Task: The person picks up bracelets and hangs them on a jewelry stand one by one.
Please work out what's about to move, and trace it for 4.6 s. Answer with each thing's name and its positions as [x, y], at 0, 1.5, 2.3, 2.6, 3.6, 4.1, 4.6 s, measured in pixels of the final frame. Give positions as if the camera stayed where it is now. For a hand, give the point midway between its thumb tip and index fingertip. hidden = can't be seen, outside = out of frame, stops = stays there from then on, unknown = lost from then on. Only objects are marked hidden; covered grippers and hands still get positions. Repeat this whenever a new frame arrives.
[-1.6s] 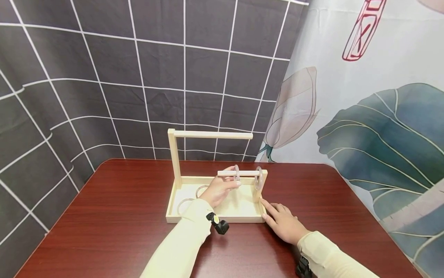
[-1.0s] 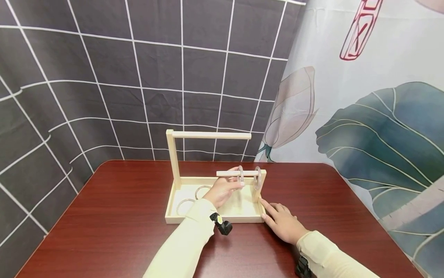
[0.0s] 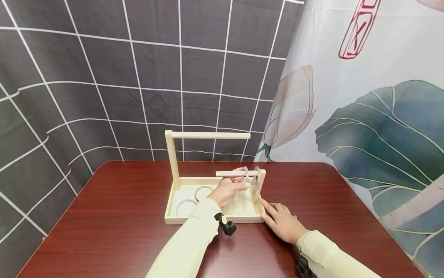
left hand: [250, 177] [253, 177] [249, 177] [244, 178] [227, 181] [221, 183] [214, 185]

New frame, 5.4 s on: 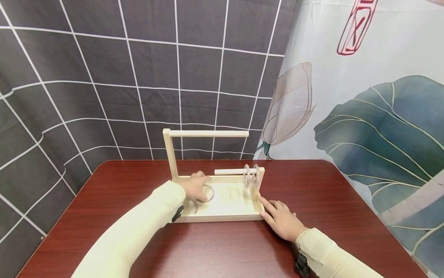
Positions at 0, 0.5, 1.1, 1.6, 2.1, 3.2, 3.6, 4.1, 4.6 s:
left hand: [211, 190] [209, 193] [208, 198] [208, 198] [206, 199] [207, 200] [207, 200] [208, 193] [208, 189]

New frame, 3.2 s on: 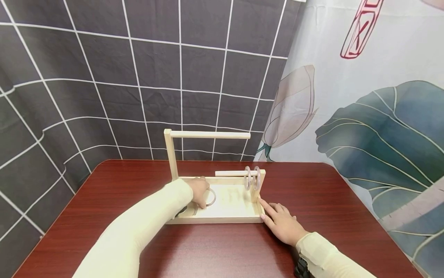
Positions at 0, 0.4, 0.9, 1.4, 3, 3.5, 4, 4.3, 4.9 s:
pale translucent bangle: [206, 197] [206, 197] [206, 192] [206, 189] [204, 178] [200, 177] stops
left hand: [207, 202] [207, 201] [208, 195] [208, 191] [207, 180] stops

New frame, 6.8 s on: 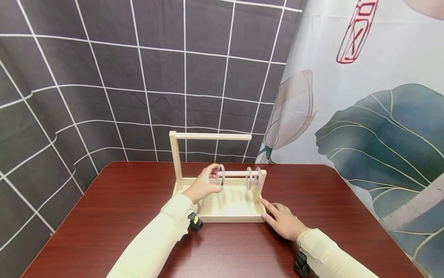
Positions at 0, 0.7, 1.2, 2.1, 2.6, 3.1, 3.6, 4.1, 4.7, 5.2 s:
pale translucent bangle: [221, 175] [227, 176] [229, 174] [233, 175] [235, 176] [239, 177] stops
left hand: [224, 178] [229, 177] [231, 177] [236, 178] [239, 180] [242, 180] stops

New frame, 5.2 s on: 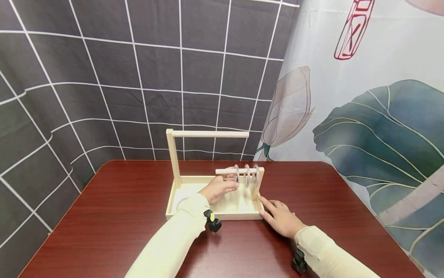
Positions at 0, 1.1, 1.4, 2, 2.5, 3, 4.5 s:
left hand: [241, 178] [224, 175] [219, 173] [213, 174] [209, 177] [201, 184] [188, 204]

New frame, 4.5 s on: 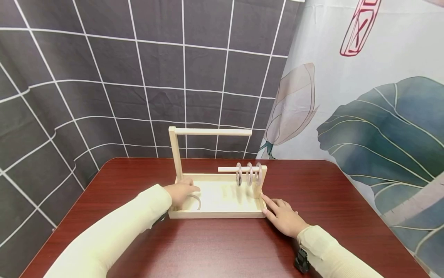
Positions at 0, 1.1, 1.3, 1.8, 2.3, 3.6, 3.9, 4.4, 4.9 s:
pale translucent bangle: [190, 203] [190, 203] [190, 203] [189, 201] [190, 199] [193, 184] [194, 183] [197, 180] [204, 176]
left hand: [190, 202] [190, 204] [188, 205] [188, 204] [189, 203] [194, 186] [197, 185] [201, 183] [207, 179]

